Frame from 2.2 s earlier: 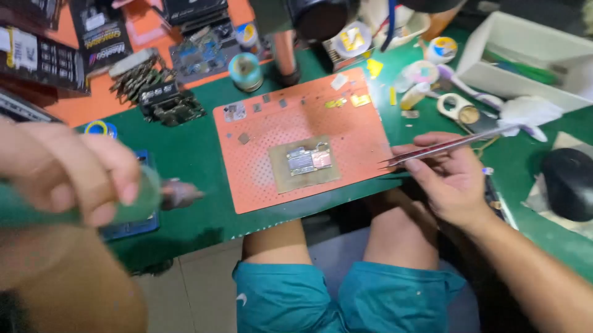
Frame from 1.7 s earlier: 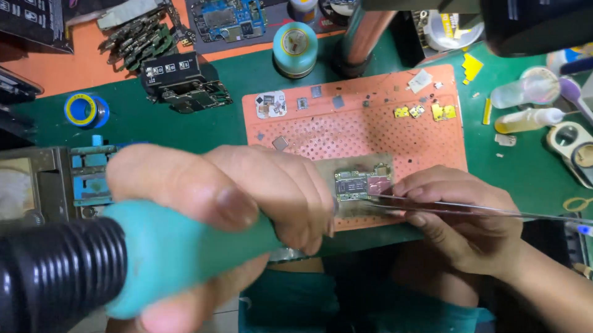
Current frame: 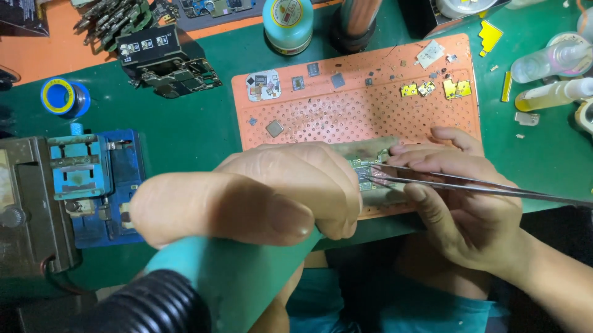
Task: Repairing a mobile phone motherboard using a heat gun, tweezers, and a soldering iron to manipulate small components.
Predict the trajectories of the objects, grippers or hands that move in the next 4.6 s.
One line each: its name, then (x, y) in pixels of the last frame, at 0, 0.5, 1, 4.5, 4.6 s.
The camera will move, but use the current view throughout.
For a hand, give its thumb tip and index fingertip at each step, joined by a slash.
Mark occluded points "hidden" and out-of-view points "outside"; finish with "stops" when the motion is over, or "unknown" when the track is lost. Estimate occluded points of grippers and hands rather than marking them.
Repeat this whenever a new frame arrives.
teal heat gun: (243, 273) (269, 271) (281, 270) hidden (254, 270)
metal tweezers: (482, 187) (414, 177) (464, 192) (462, 205) (463, 205)
right hand: (412, 187)/(404, 169) (385, 185)/(390, 170) (434, 184)/(435, 187) (413, 207)/(407, 190) (413, 207)/(407, 190)

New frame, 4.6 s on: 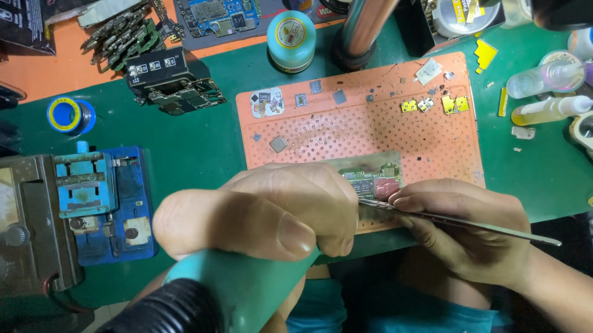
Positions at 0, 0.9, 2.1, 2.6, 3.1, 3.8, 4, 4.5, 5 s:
teal heat gun: (253, 282) (255, 280) (277, 295) (266, 294) (265, 297) (279, 296) (259, 297) (266, 294) (265, 296)
metal tweezers: (459, 222) (459, 222) (456, 224) (455, 224) (455, 224) (479, 213) (463, 223) (456, 224) (457, 225)
left hand: outside (328, 253)/(354, 247) (321, 273)/(332, 261) (300, 277)/(324, 268) (305, 279)/(324, 271) (317, 280)/(327, 267) (306, 280)/(324, 269) (290, 259)/(301, 258) (294, 258)/(304, 261)
right hand: (410, 223)/(404, 207) (411, 225)/(406, 208) (410, 224)/(399, 208) (409, 224)/(401, 207) (408, 224)/(400, 207) (420, 215)/(417, 199) (414, 226)/(408, 207) (410, 224)/(402, 209) (409, 225)/(399, 209)

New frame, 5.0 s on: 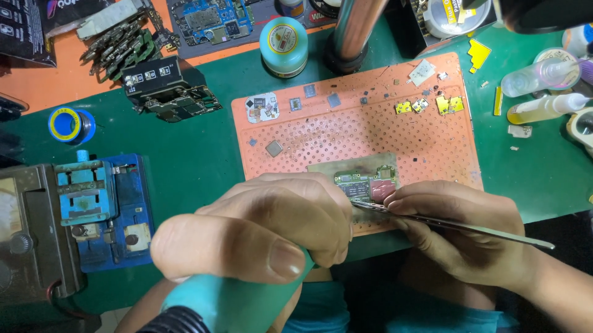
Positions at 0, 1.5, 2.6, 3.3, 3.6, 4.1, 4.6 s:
teal heat gun: (241, 296) (246, 299) (252, 299) (256, 301) (256, 301) (243, 301) (255, 298)
left hand: (270, 259)/(281, 261) (285, 275)/(299, 269) (288, 279)/(296, 268) (293, 284)/(305, 268) (293, 290)/(308, 273) (281, 263)/(282, 260) (293, 284)/(305, 268)

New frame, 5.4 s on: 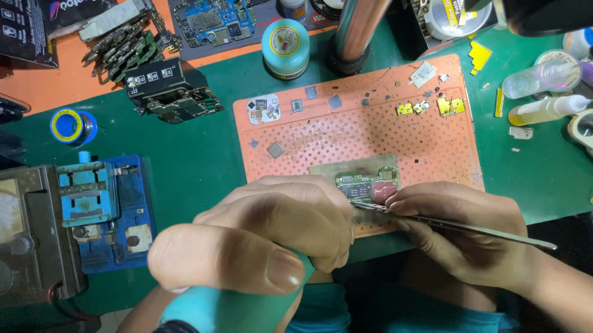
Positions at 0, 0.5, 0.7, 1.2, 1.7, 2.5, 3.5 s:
metal tweezers: (454, 225) (454, 224) (454, 225) (453, 224) (454, 224) (455, 224) (500, 204)
left hand: (260, 275)/(263, 279) (260, 275)/(270, 267) (277, 283)/(287, 271) unknown
right hand: (407, 227)/(398, 211) (406, 226)/(398, 211) (407, 225)/(398, 210) (406, 226)/(400, 209) (407, 227)/(398, 210) (407, 227)/(398, 210) (445, 194)/(452, 190)

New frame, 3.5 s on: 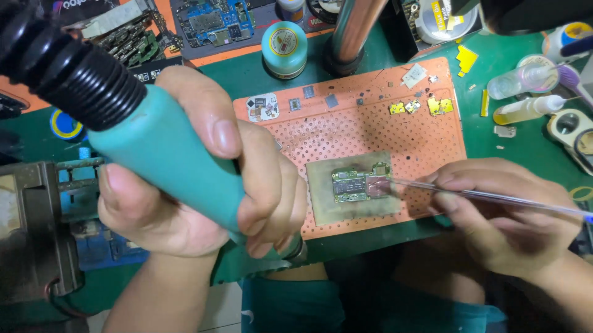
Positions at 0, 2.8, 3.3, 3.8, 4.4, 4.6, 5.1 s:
metal tweezers: (491, 197) (498, 167) (511, 173) (529, 167) stops
red multimeter probe: hidden hidden hidden hidden (137, 297) (192, 283) outside
right hand: (440, 189)/(446, 185) (526, 202)/(528, 190) (568, 198)/(564, 206) (472, 306)/(471, 294) (428, 302)/(415, 276) (429, 300)/(415, 274) outside

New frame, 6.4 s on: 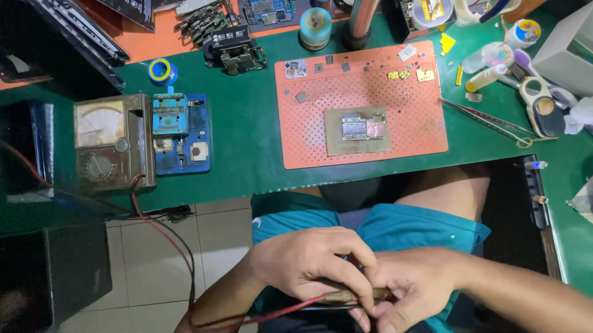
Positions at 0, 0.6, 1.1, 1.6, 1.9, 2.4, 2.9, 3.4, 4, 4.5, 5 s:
red multimeter probe: (352, 295) (227, 103) (308, 91) (318, 102) stops
black multimeter probe: (357, 306) (512, 178) (425, 160) (424, 167) (419, 162) (413, 157) stops
left hand: (350, 298)/(368, 304) (262, 109)/(249, 90) (327, 109)/(323, 92) (335, 115)/(330, 100) (334, 116)/(331, 101) (331, 117)/(330, 102) stops
right hand: (386, 331)/(362, 329) (571, 215)/(526, 160) (395, 152)/(397, 138) (390, 160)/(385, 144) (387, 155)/(380, 143) (382, 151)/(374, 140) (383, 152)/(375, 143) (385, 154)/(379, 140) (379, 149)/(373, 140) stops

